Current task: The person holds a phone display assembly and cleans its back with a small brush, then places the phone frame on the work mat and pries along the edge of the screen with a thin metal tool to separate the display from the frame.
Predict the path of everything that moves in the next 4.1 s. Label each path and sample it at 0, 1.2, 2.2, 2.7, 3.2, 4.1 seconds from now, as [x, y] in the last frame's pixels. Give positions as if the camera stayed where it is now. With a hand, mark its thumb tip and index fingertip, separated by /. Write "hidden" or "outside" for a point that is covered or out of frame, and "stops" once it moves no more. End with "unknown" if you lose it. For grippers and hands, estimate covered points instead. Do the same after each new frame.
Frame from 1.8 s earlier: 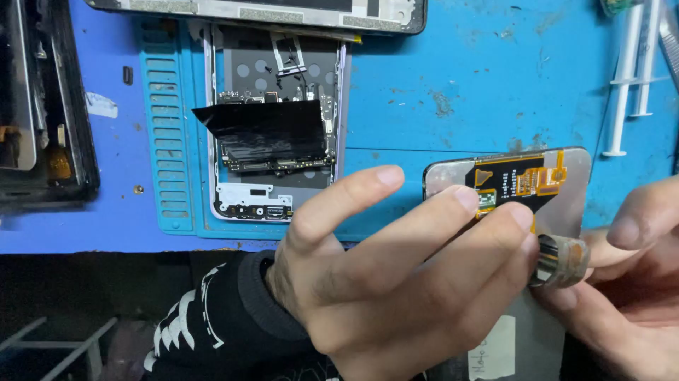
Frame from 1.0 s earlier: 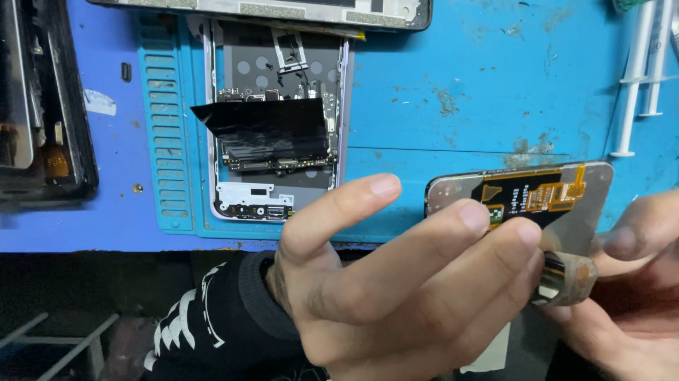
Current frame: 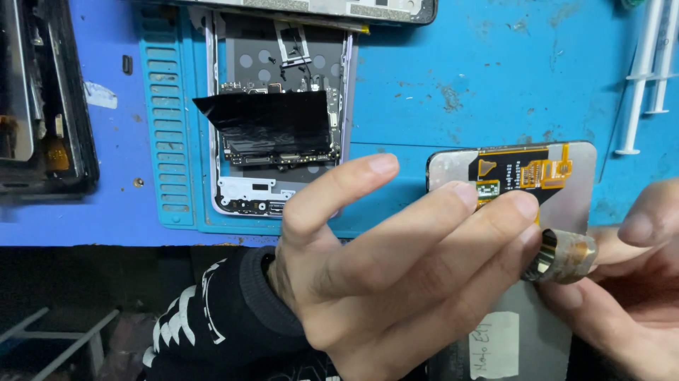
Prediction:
phone display assembly with silver back and flex cable: [511, 284] [512, 285] [595, 268] [589, 264] stops
left hand: [453, 255]/[501, 230] [457, 245]/[503, 227] [497, 292]/[572, 273] [491, 281]/[578, 288] [506, 282]/[598, 295] [422, 341]/outside
right hand: [584, 289]/[542, 244] [561, 276]/[554, 232] [616, 209]/outside outside outside outside

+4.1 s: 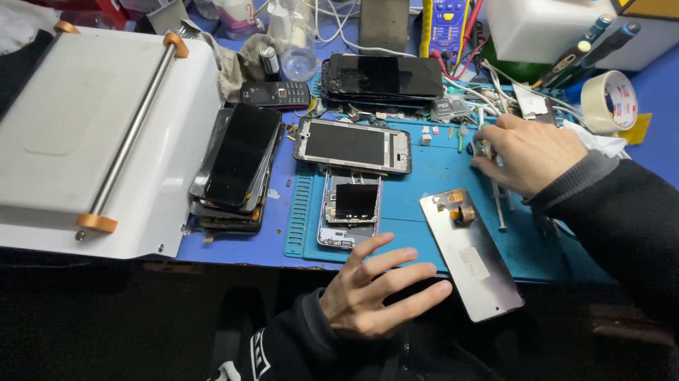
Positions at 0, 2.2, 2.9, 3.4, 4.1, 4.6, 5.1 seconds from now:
phone display assembly with silver back and flex cable: [471, 254] [471, 254] [471, 254] [471, 254] [471, 254] [471, 254] [454, 253]
small toothbrush with yellow-green bristles: [485, 148] [51, 226] [13, 242] [46, 221] [237, 232] [568, 275] [576, 266]
clear plastic bottle: [296, 51] [99, 147] [63, 112] [205, 83] [274, 68] stops
left hand: [421, 295]/[446, 290] [77, 239]/[40, 267] [56, 248]/outside [80, 230]/[15, 260] [261, 245]/[214, 257] [441, 358]/[414, 327] [473, 320]/[486, 339]
right hand: [477, 164]/[488, 141] [172, 110]/[124, 84] [187, 123]/[159, 75] unknown

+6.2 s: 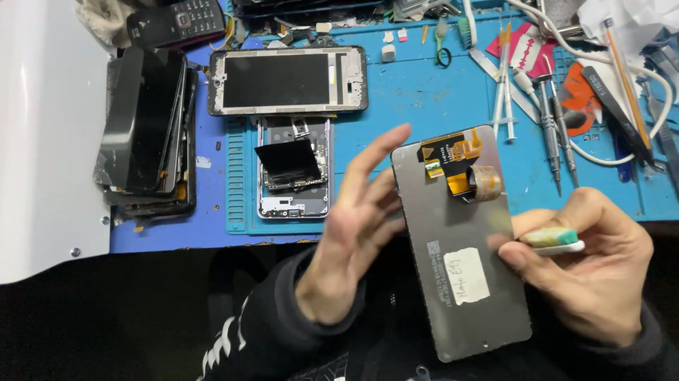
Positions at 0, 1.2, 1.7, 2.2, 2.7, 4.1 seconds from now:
phone display assembly with silver back and flex cable: [462, 243] [442, 233] [438, 244] [430, 248] [431, 246] [434, 242]
small toothbrush with yellow-green bristles: [552, 240] [476, 155] [464, 182] [465, 189] [489, 160] [477, 153]
left hand: [338, 219]/[405, 145] [393, 185]/[457, 166] [393, 164]/[461, 176] [394, 157]/[453, 192] [394, 157]/[458, 191] [389, 152]/[451, 191]
right hand: [509, 247]/[546, 250] [502, 134]/[492, 134] [514, 127]/[504, 129] [511, 137]/[501, 136] [512, 147]/[502, 146] [496, 141]/[488, 142]

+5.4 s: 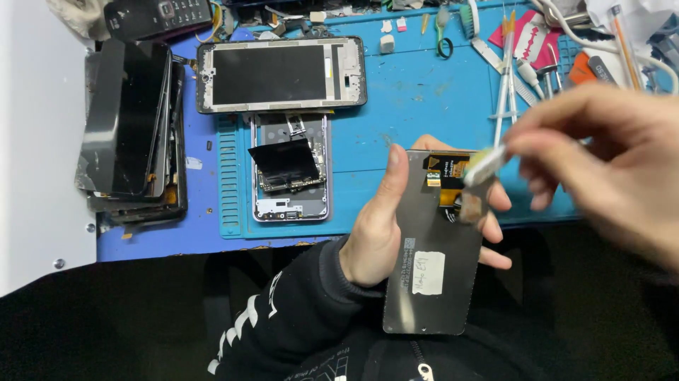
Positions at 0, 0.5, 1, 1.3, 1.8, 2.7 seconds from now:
phone display assembly with silver back and flex cable: [437, 242] [436, 238] [437, 241] [439, 248] [439, 246] [414, 180]
small toothbrush with yellow-green bristles: [485, 165] [500, 138] [494, 154] [592, 75] [573, 117] [520, 235]
left hand: [386, 145]/[455, 180] [384, 144]/[457, 177] [388, 143]/[468, 178] [388, 152]/[465, 187] [393, 140]/[471, 132] [452, 202]/[432, 98]
right hand: [522, 131]/[514, 130] [518, 137]/[508, 134] [522, 136]/[514, 136] [624, 96]/[611, 101] [517, 167]/[507, 152] [534, 249]/[549, 255]

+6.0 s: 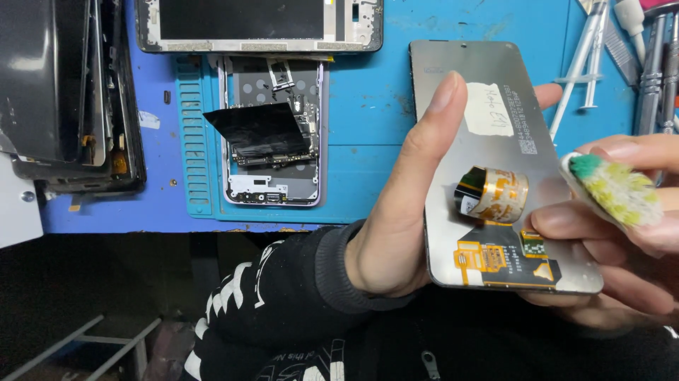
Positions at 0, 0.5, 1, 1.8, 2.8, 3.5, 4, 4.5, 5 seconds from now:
phone display assembly with silver back and flex cable: [501, 167] [501, 169] [514, 156] [510, 153] [484, 185] [518, 179] [525, 167] [535, 164] [522, 168]
small toothbrush with yellow-green bristles: hidden hidden [641, 174] [638, 192] [565, 273] [617, 249] [649, 234] [637, 243] [627, 227]
left hand: [438, 85]/[545, 115] [438, 84]/[545, 112] [481, 219]/[580, 92] [492, 220]/[569, 111] [506, 162]/[558, 163] [548, 209]/[596, 185] [565, 223]/[623, 188] [542, 231]/[604, 200] [549, 210]/[599, 183]

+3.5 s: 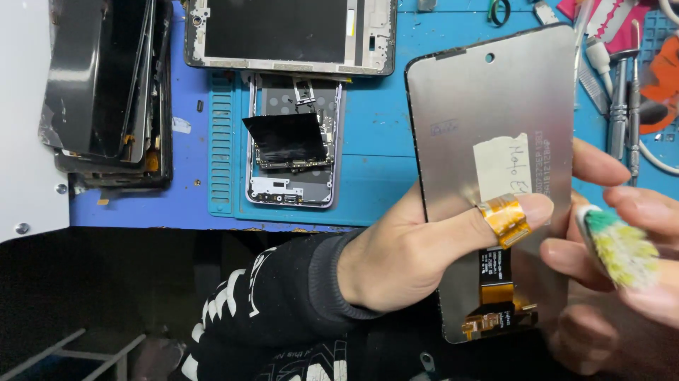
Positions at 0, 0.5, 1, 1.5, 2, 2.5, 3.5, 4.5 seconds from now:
phone display assembly with silver back and flex cable: [496, 185] [510, 188] [519, 187] [508, 190] [499, 196] [496, 195] [531, 204] [518, 185]
small toothbrush with yellow-green bristles: [598, 266] [627, 254] [619, 265] [608, 249] [588, 213] [583, 207] outside outside
left hand: [519, 206]/[558, 191] [534, 218]/[579, 193] [519, 229]/[566, 204] [524, 212]/[562, 191] [508, 194]/[543, 193] [497, 186]/[537, 190] [565, 222]/[623, 188] [526, 145]/[604, 169]

